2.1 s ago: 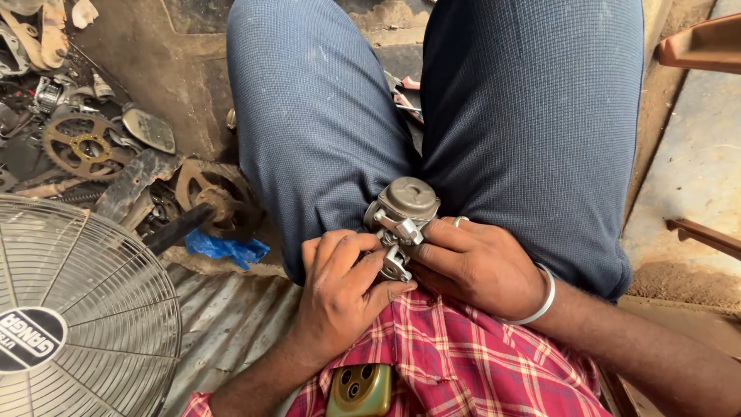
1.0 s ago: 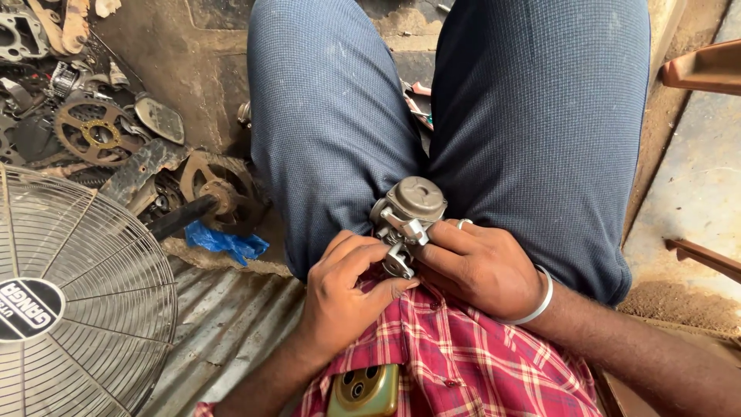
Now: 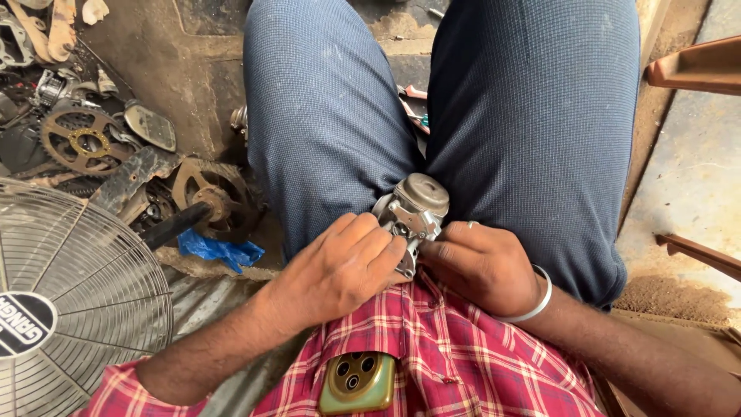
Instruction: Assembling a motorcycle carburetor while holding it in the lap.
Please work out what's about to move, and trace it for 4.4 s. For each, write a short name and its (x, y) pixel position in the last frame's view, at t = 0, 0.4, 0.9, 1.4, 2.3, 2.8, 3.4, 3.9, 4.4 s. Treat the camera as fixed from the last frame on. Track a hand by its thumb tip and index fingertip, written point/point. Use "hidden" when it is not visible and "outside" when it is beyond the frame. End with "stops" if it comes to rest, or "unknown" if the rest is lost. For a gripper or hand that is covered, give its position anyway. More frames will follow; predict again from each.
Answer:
silver metal carburetor: (413, 214) (413, 208) (418, 211) (420, 213) (422, 196) (423, 190) (424, 196) (426, 199) (405, 198)
pink-handled pliers: (412, 105) (412, 105) (412, 105) (412, 105) hidden hidden hidden (534, 255) (722, 119)
left hand: (404, 281)/(397, 247) (407, 276)/(399, 244) (417, 279)/(410, 245) (424, 272)/(398, 261) (435, 269)/(419, 228) (434, 263)/(418, 225) (437, 265)/(418, 236) (437, 271)/(418, 230) (418, 260)/(401, 228)
right hand: (427, 266)/(420, 248) (424, 261)/(424, 236) (436, 246)/(434, 247) (506, 257)/(500, 248) unknown

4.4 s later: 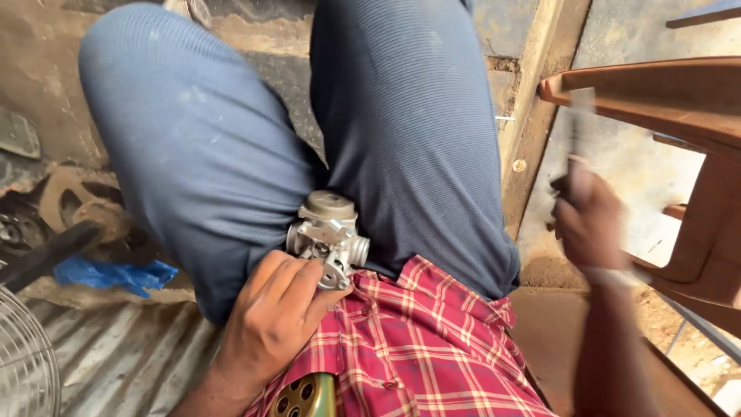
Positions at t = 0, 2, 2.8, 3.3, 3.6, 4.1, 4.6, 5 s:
silver metal carburetor: (325, 233) (347, 225) (343, 224) (343, 225) (344, 225) (345, 229) (348, 228) (352, 223)
pink-handled pliers: (578, 156) (517, 72) (517, 72) (517, 72) (517, 72) (517, 72) (517, 72) hidden
blue-handled screwdriver: hidden hidden (443, 281) (443, 279) (440, 285) (432, 298) (413, 331) (410, 255)
left hand: (342, 292)/(323, 265) (367, 289)/(342, 257) (365, 284)/(339, 256) (366, 286)/(340, 260) (368, 289)/(341, 260) (367, 289)/(340, 262) (369, 292)/(345, 263) (370, 292)/(347, 261)

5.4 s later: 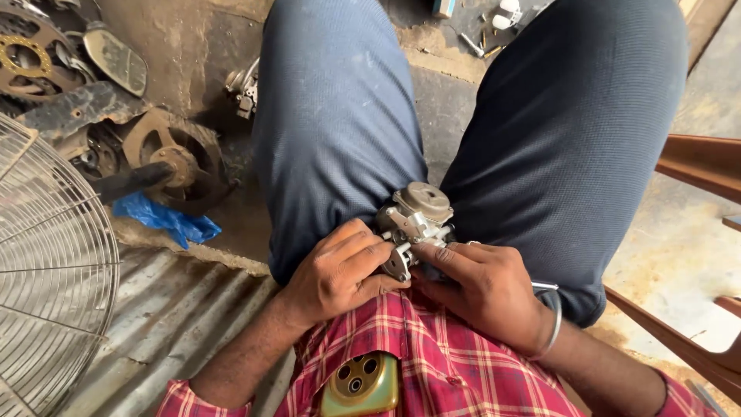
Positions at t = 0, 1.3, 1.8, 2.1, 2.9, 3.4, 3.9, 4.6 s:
blue-handled screwdriver: (542, 286) (542, 286) (542, 286) (542, 286) (542, 286) (542, 286) (503, 318) (440, 306)
left hand: (406, 292)/(392, 253) (409, 296)/(393, 253) (416, 304)/(393, 260) (412, 308)/(389, 261) (394, 281)/(380, 252) (413, 282)/(400, 258) (418, 282)/(409, 257) (428, 287)/(416, 260)
right hand: (418, 286)/(415, 246) (420, 300)/(417, 265) (420, 296)/(418, 265) (423, 295)/(417, 261) (422, 290)/(419, 262) (427, 293)/(426, 260) (561, 394)/(551, 373) outside/(520, 400)

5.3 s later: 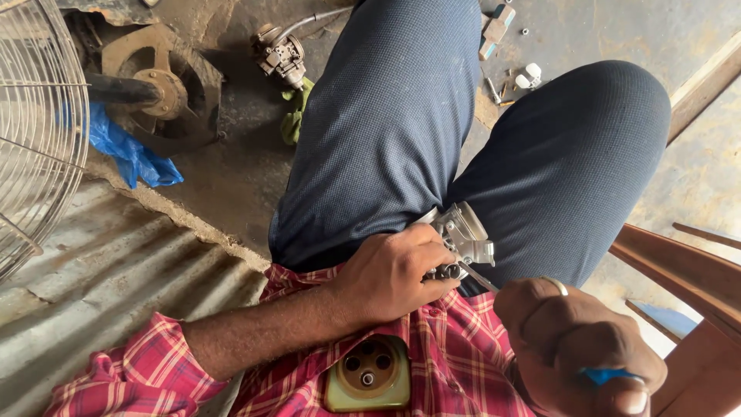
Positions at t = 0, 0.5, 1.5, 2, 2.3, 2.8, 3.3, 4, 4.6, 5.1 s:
blue-handled screwdriver: (509, 302) (496, 319) (505, 320) (508, 322) (508, 321) (506, 321) (508, 319) (487, 325) (504, 319) (509, 323)
left hand: (455, 288)/(447, 261) (445, 285)/(448, 265) (432, 271)/(454, 250) (436, 288)/(436, 275) (446, 310)/(435, 281) (444, 294)/(469, 265) (447, 299)/(470, 256) (461, 308)/(475, 276) (462, 311)/(477, 284) (471, 315)/(466, 282)
right hand: (628, 393)/(562, 377) outside/(549, 406) outside/(547, 416) outside outside outside outside (522, 365)/(508, 373) outside/(560, 411) outside/(565, 412)

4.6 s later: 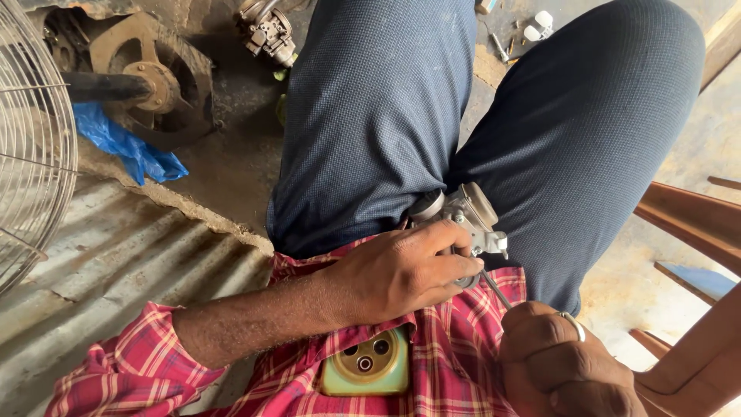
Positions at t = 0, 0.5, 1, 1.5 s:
blue-handled screwdriver: (506, 303) (511, 308) (498, 305) (578, 358)
left hand: (462, 297)/(476, 268) (471, 301)/(465, 266) (467, 293)/(467, 270) (480, 289)/(462, 279)
right hand: outside/(566, 398) outside/(572, 399) (561, 411)/(539, 390) outside/(593, 373)

